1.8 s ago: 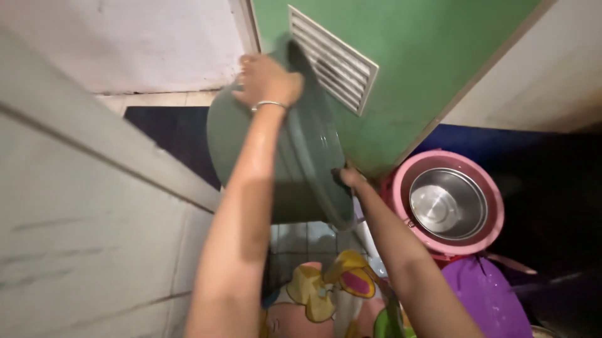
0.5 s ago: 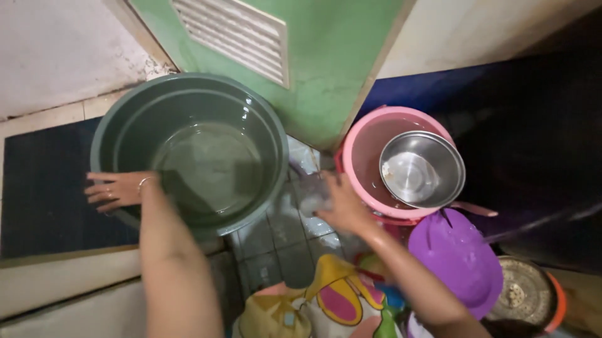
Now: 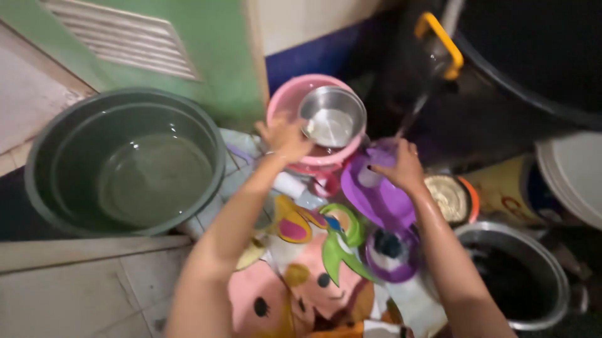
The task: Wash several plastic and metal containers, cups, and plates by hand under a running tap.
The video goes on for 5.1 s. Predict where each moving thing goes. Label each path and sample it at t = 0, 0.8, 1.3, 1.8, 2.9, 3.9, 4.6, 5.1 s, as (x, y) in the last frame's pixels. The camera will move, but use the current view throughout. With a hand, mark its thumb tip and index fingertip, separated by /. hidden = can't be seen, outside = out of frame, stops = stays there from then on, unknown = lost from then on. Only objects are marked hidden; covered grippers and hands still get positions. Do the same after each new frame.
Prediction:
purple plastic plate: (379, 191) (403, 189) (396, 187) (400, 198) (554, 293) (532, 284) stops
clear plastic tumbler: (309, 198) (373, 172) (378, 168) (378, 165) (381, 187) (371, 187) (362, 189) (343, 192)
blue plastic cup: hidden hidden hidden hidden (396, 175) (396, 175) (393, 168) (415, 165)
left hand: (308, 142)/(299, 120) (385, 176)/(377, 175) (389, 170)/(388, 167) (389, 165)/(386, 164) (383, 206)/(374, 178) (376, 205)/(362, 173) (370, 208)/(342, 186) (348, 207)/(337, 177)
right hand: (373, 171)/(390, 145) (409, 184)/(425, 180) (404, 203)/(400, 203) (411, 219)/(409, 215) (577, 328)/(593, 330) (494, 244)/(527, 241) (385, 180)/(389, 177) (410, 173)/(411, 174)

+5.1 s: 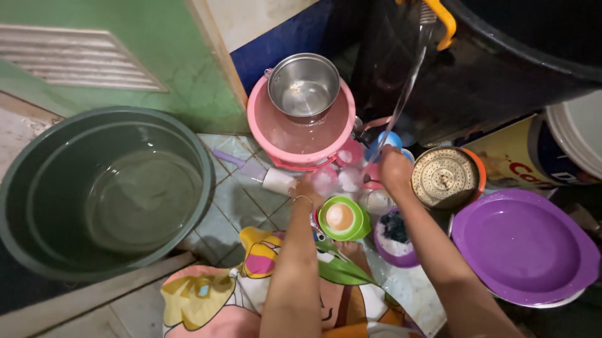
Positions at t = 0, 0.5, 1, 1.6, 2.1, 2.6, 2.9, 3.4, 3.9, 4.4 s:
clear plastic tumbler: (321, 182) (324, 173) (323, 167) (325, 169) (343, 163) (373, 154) (368, 148) (360, 156) (334, 165) (335, 180)
blue plastic cup: (388, 144) (360, 169) (353, 162) (373, 157) (376, 157) (406, 168) (410, 171) (386, 165) (369, 159) (368, 153)
left hand: (327, 197)/(311, 168) (331, 195)/(311, 168) (339, 183)/(303, 162) (340, 183)/(308, 164) (353, 164)/(326, 152) (374, 145)/(382, 148) (363, 134)/(378, 143) (371, 164)/(349, 138) (324, 147)/(345, 151) (326, 153)/(330, 150)
right hand: (383, 153)/(385, 154) (375, 164)/(372, 162) (366, 143)/(351, 146) (391, 141)/(365, 138) (373, 145)/(390, 134) (409, 160)/(408, 145) (416, 162)/(425, 151) (377, 170)/(400, 155) (378, 143)/(368, 142) (356, 166)/(370, 138)

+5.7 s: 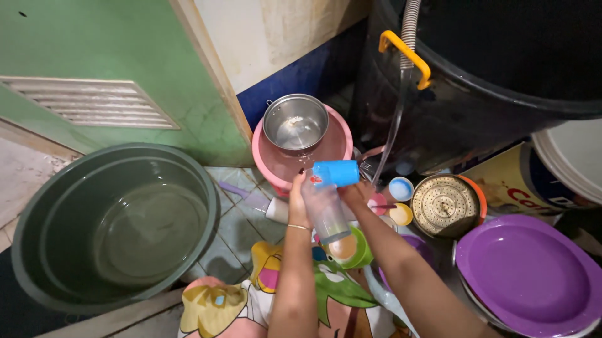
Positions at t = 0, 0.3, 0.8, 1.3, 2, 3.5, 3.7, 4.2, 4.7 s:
clear plastic tumbler: (325, 212) (330, 206) (327, 204) (326, 206) (325, 207) (321, 223) (294, 214) (290, 209) (309, 202)
pink plastic cup: hidden (361, 180) (366, 193) (360, 200) (372, 193) (360, 190) (321, 165) (295, 153) (318, 151)
white plastic cup: (277, 210) (277, 210) (277, 210) (277, 210) (277, 210) (277, 210) (289, 209) (318, 205) (347, 201)
left hand: (300, 172)/(321, 172) (303, 169)/(323, 168) (299, 168)/(320, 166) (296, 169)/(318, 168) (295, 170)/(318, 169) (316, 181)/(340, 187) (271, 177)/(305, 179) (255, 182)/(284, 174) (278, 170)/(304, 166)
right hand: (339, 185)/(347, 175) (354, 185)/(354, 181) (381, 188)/(381, 188) (365, 182)/(356, 181) (384, 173)/(367, 173) (350, 163)/(333, 177) (330, 170)/(317, 182) (274, 188)/(281, 191) (314, 198)/(324, 187)

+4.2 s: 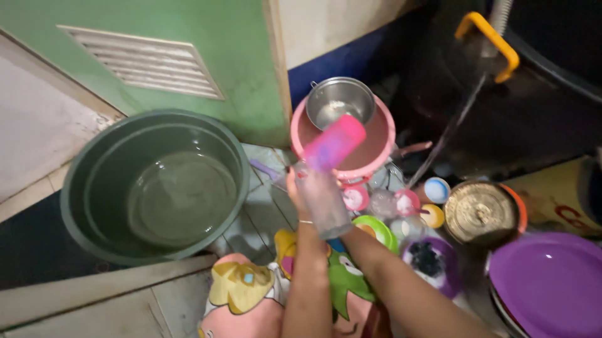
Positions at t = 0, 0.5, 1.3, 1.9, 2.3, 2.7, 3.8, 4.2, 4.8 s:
clear plastic tumbler: (323, 201) (345, 197) (354, 198) (352, 201) (354, 202) (354, 201) (356, 216) (365, 229) (364, 220)
pink plastic cup: (335, 144) (362, 145) (367, 157) (366, 159) (369, 162) (369, 164) (376, 191) hidden hidden
white plastic cup: (346, 201) (377, 201) (389, 189) (396, 190) (393, 194) (387, 193) (414, 214) (410, 217) (393, 180)
left hand: (289, 169)/(320, 164) (317, 159)/(344, 158) (327, 160)/(353, 158) (326, 160)/(353, 160) (330, 161)/(356, 163) (331, 162)/(355, 162) (356, 171)/(369, 178) (382, 190)/(392, 202) (363, 182)/(382, 186)
right hand: (309, 177)/(315, 181) (346, 193)/(357, 183) (382, 202)/(387, 185) (396, 198)/(390, 188) (383, 200)/(413, 187) (396, 194)/(406, 187) (404, 203)/(392, 183) (399, 196)/(389, 204) (418, 174)/(404, 174)

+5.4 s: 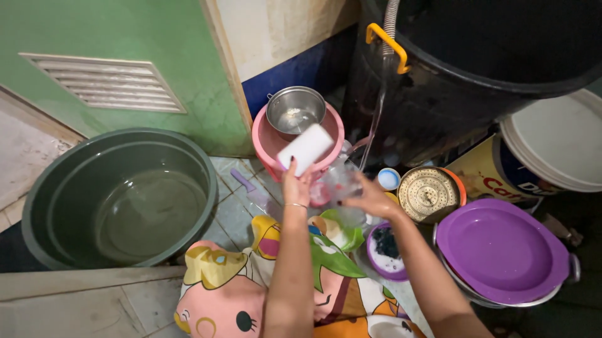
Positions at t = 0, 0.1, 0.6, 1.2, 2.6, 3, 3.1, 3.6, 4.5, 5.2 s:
clear plastic tumbler: (344, 191) (353, 183) (363, 183) (372, 180) (194, 179) (202, 182) (199, 181) (203, 191) stops
white plastic cup: (305, 149) (294, 151) (302, 151) (330, 172) (192, 181) (200, 178) (197, 178) (202, 186) stops
blue plastic cup: (388, 179) (388, 179) (388, 179) (388, 179) (388, 179) (388, 179) (388, 179) (396, 171) (371, 161) (361, 176)
left hand: (297, 159)/(303, 154) (287, 160)/(290, 157) (290, 158)/(295, 156) (311, 161)/(315, 165) (194, 178)/(211, 175) (196, 179)/(202, 183) (192, 176)/(194, 182) (277, 145)/(274, 144) (366, 185)/(357, 164) (366, 175)/(353, 168)
right hand: (339, 203)/(346, 170) (346, 199)/(355, 168) (377, 175)/(359, 174) (375, 196)/(377, 171) (204, 181)/(188, 165) (235, 173)/(220, 159) (271, 166)/(260, 154) (382, 175)/(389, 173) (377, 167)/(380, 163) (368, 160)/(366, 156)

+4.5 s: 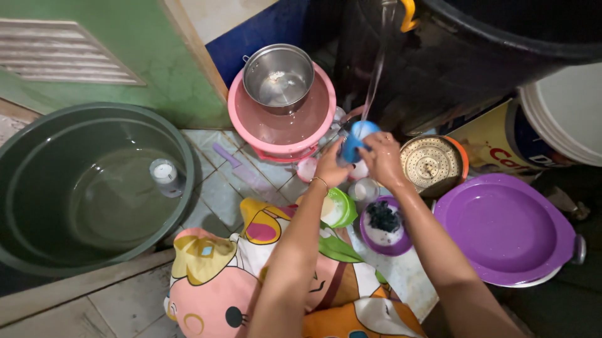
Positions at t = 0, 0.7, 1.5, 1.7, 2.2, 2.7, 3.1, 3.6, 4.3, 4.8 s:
blue plastic cup: (357, 142) (347, 157) (355, 159) (354, 156) (355, 157) (348, 157) (335, 152) (321, 145) stops
pink plastic cup: (358, 170) (358, 170) (358, 170) (358, 170) (358, 170) (361, 161) (364, 154) (352, 172) (354, 172) (360, 149)
metal spoon: hidden hidden (378, 168) (385, 164) (404, 181) stops
left hand: (352, 166)/(343, 142) (353, 154)/(339, 145) (361, 151)/(345, 147) (363, 170)/(344, 144) (361, 173)/(348, 143) (347, 149)/(341, 150) (334, 140)/(325, 146) (319, 135)/(312, 138) (315, 134)/(306, 140) (315, 134)/(305, 142)
right hand: (364, 148)/(368, 142) (355, 139)/(353, 134) (379, 172)/(382, 169) (401, 160)/(400, 157) (409, 177)/(410, 173) (348, 184)/(356, 172) (365, 164)/(365, 163) (367, 156)/(363, 150) (350, 169)/(354, 155) (351, 154)/(375, 138)

